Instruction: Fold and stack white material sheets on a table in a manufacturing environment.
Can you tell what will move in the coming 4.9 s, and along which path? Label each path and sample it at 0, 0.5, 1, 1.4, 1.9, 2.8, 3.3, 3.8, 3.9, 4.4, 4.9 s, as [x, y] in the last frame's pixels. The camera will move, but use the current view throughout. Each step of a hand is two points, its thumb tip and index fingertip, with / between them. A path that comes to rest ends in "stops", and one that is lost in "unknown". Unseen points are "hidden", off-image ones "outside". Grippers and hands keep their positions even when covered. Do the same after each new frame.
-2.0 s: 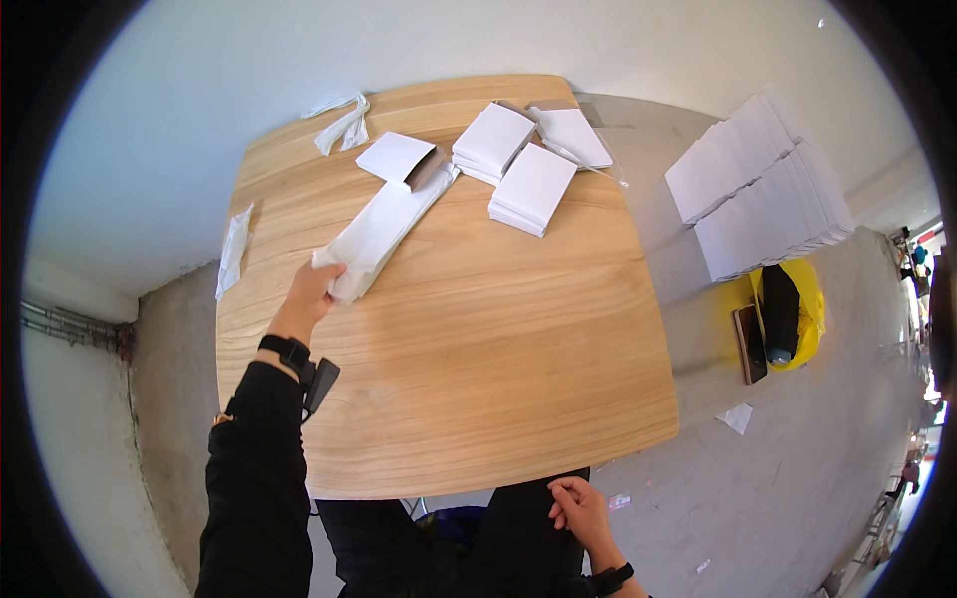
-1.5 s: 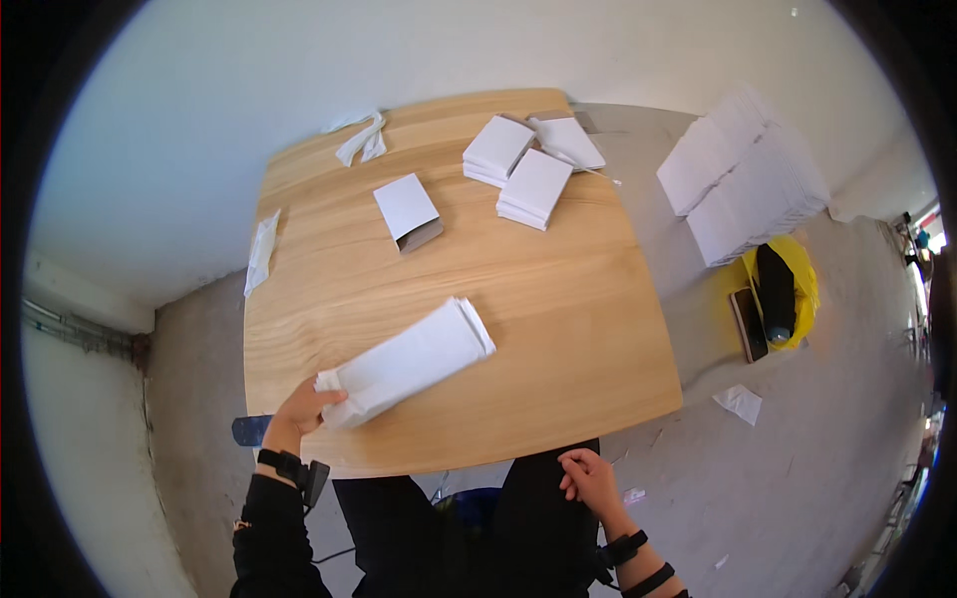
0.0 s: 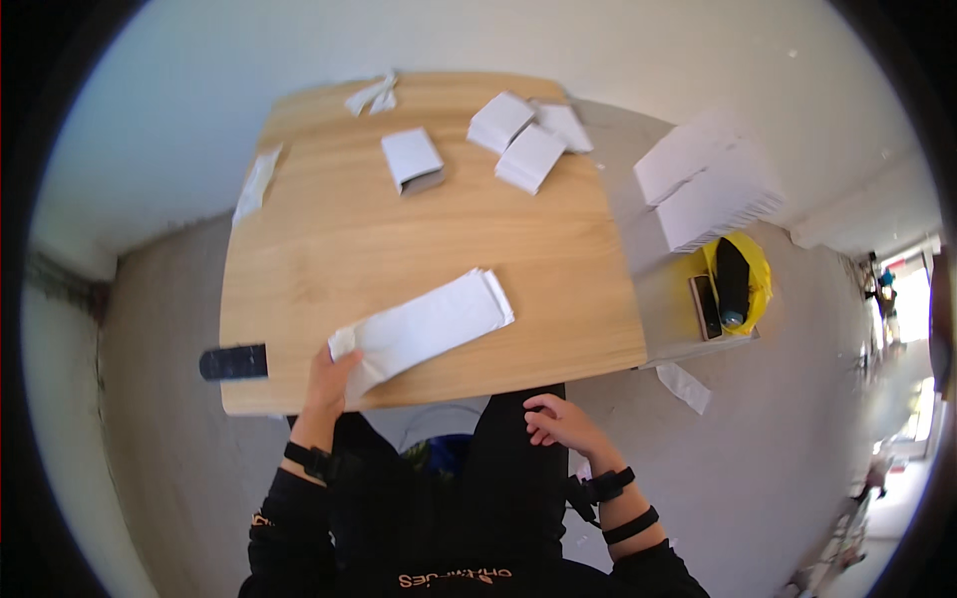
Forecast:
stack of long white sheets: [423, 327] [417, 336] [423, 333] [428, 322] [449, 311] [439, 316] [440, 317] [432, 318] stops
left hand: [360, 354]/[357, 334] [343, 354]/[350, 345] [364, 360]/[360, 346] [385, 347]/[374, 333] [418, 363]/[400, 328] [400, 349]/[390, 335] [389, 338]/[391, 343] [391, 329]/[390, 344] [389, 328]/[389, 343] [390, 344]/[372, 330] [406, 348]/[395, 337]
right hand: [529, 414]/[526, 408] [485, 321]/[510, 298] [485, 317]/[500, 305] [407, 342]/[421, 313] [430, 328]/[438, 317] [425, 324]/[418, 300] [430, 325]/[446, 289] [428, 325]/[422, 303] [428, 325]/[421, 306] [425, 323]/[433, 293] [428, 322]/[417, 314]

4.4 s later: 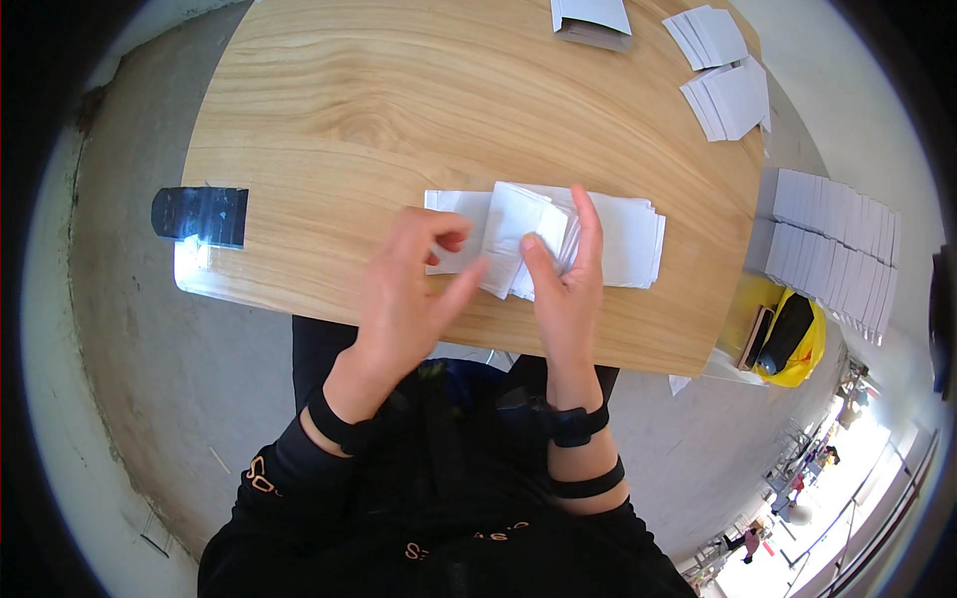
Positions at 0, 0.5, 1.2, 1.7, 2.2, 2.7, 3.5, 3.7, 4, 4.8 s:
left hand: [465, 251]/[444, 218] [487, 265]/[470, 235] [476, 257]/[467, 254] [459, 243]/[459, 231] [468, 245]/[458, 248] [449, 244]/[441, 231] [485, 250]/[470, 235] [459, 236]/[456, 243] [444, 233]/[437, 243] [499, 268]/[476, 227]
right hand: [529, 238]/[554, 195] [534, 240]/[522, 220] [499, 238]/[514, 232] [505, 235]/[515, 231] [506, 236]/[516, 234] [511, 238]/[517, 235] [512, 241]/[517, 236] [511, 240]/[518, 236] [514, 239]/[517, 236] [519, 240]/[517, 233]

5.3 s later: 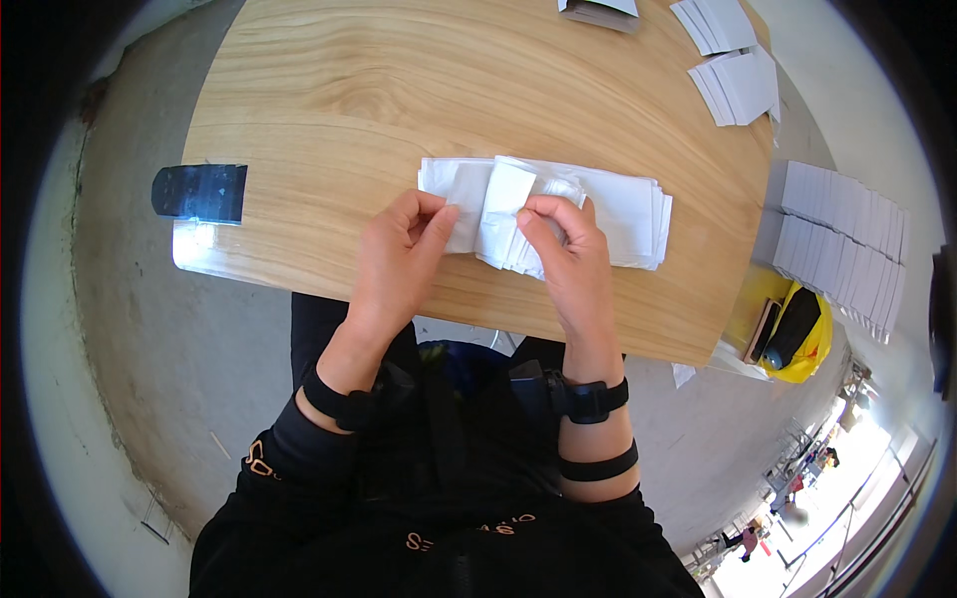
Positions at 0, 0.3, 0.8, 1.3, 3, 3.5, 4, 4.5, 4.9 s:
left hand: [452, 211]/[448, 216] [448, 209]/[438, 192] [460, 205]/[454, 206] [467, 208]/[471, 215] [478, 211]/[476, 213] [426, 202]/[423, 201] [501, 223]/[466, 180] [465, 221]/[453, 184] [504, 253]/[482, 216]
right hand: [520, 215]/[520, 209] [523, 218]/[519, 208] [522, 223]/[510, 208] [521, 223]/[511, 211] [496, 233]/[511, 210] [506, 219]/[516, 211] [520, 224]/[511, 211] [531, 226]/[518, 199] [521, 223]/[543, 174]

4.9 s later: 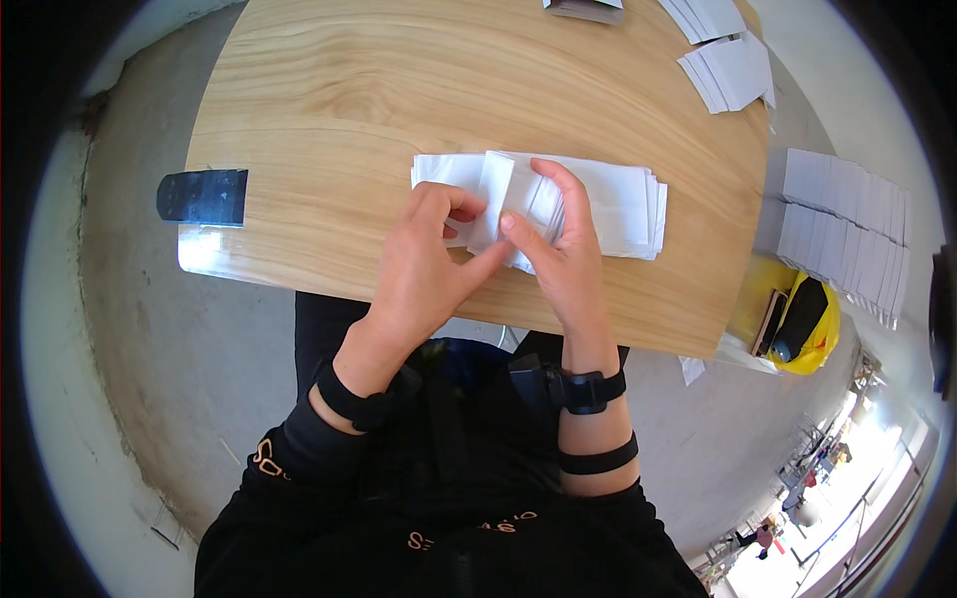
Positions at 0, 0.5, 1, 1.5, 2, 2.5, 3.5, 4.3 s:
left hand: [498, 246]/[474, 210] [463, 224]/[467, 223] [464, 229]/[467, 229] [413, 220]/[413, 227] [492, 242]/[451, 174] [459, 229]/[429, 164] [476, 224]/[467, 220] [432, 218]/[409, 195]
right hand: [513, 216]/[533, 167] [510, 226]/[513, 191] [482, 224]/[499, 209] [505, 209]/[507, 207] [526, 197]/[504, 202] [510, 221]/[498, 200] [510, 212]/[538, 166] [502, 215]/[507, 211]

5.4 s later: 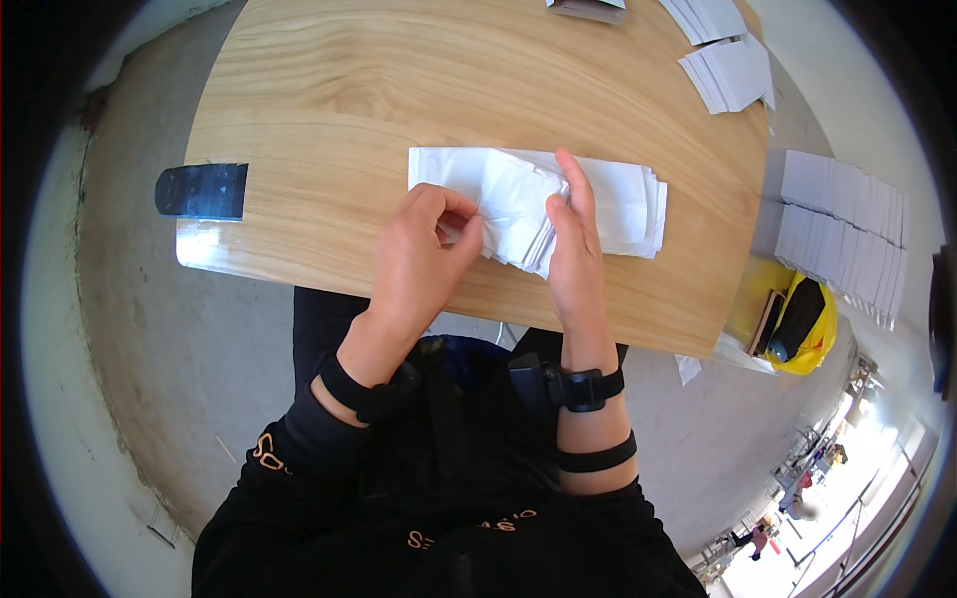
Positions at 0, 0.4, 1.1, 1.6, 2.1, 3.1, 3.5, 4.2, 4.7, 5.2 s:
left hand: [481, 226]/[466, 211] [467, 217]/[462, 211] [470, 216]/[465, 221] [476, 221]/[473, 219] [407, 204]/[401, 213] [483, 227]/[475, 221] [469, 225]/[472, 223] [497, 239]/[464, 184] [429, 204]/[419, 190] [497, 235]/[481, 199]
right hand: [554, 201]/[561, 155] [544, 211]/[554, 158] [523, 218]/[546, 159] [531, 207]/[579, 154] [511, 209]/[573, 162] [502, 207]/[569, 161] [493, 216]/[568, 163] [504, 208]/[567, 163] [505, 207]/[565, 163] [528, 198]/[563, 166]

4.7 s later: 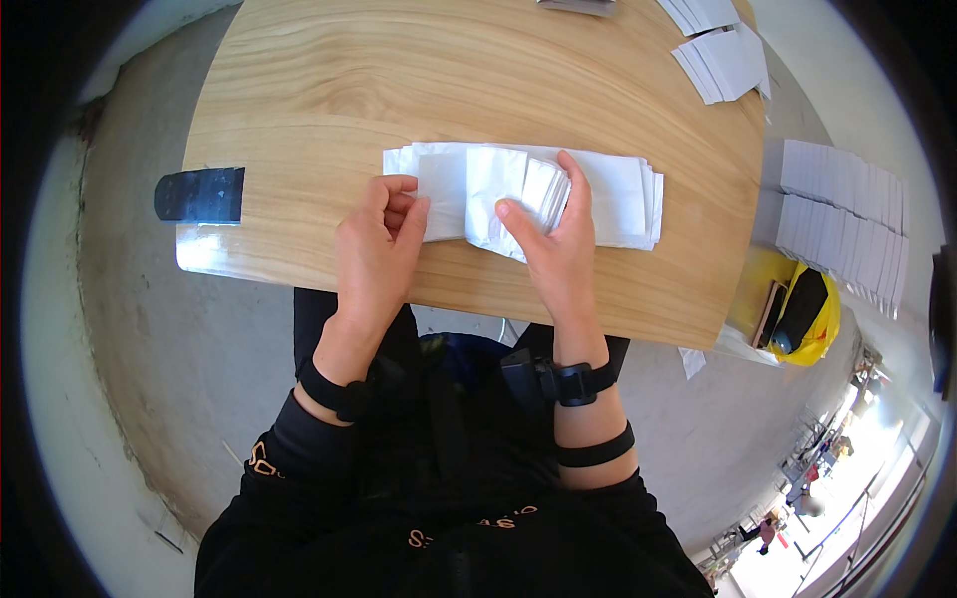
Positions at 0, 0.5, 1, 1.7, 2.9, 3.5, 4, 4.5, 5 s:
stack of long white sheets: [520, 194] [521, 194] [520, 194] [520, 192] [520, 194] [491, 190] [501, 185] [418, 165] [301, 94]
bundle of long white sheets: hidden hidden hidden hidden hidden [561, 210] [612, 224] [650, 241] [741, 299]
left hand: [423, 202]/[414, 188] [492, 230]/[475, 195] [467, 213]/[464, 214] [405, 211]/[404, 219] [449, 209]/[435, 187] [454, 183]/[448, 132] [450, 177]/[441, 152] [333, 154]/[336, 131] [227, 139]/[228, 127]
right hand: [500, 202]/[559, 157] [522, 192]/[557, 159] [489, 207]/[559, 157] [499, 206]/[559, 157] [508, 203]/[558, 159] [564, 220]/[601, 171] [643, 256]/[668, 208] [734, 310]/[727, 245] [789, 359]/[781, 316]

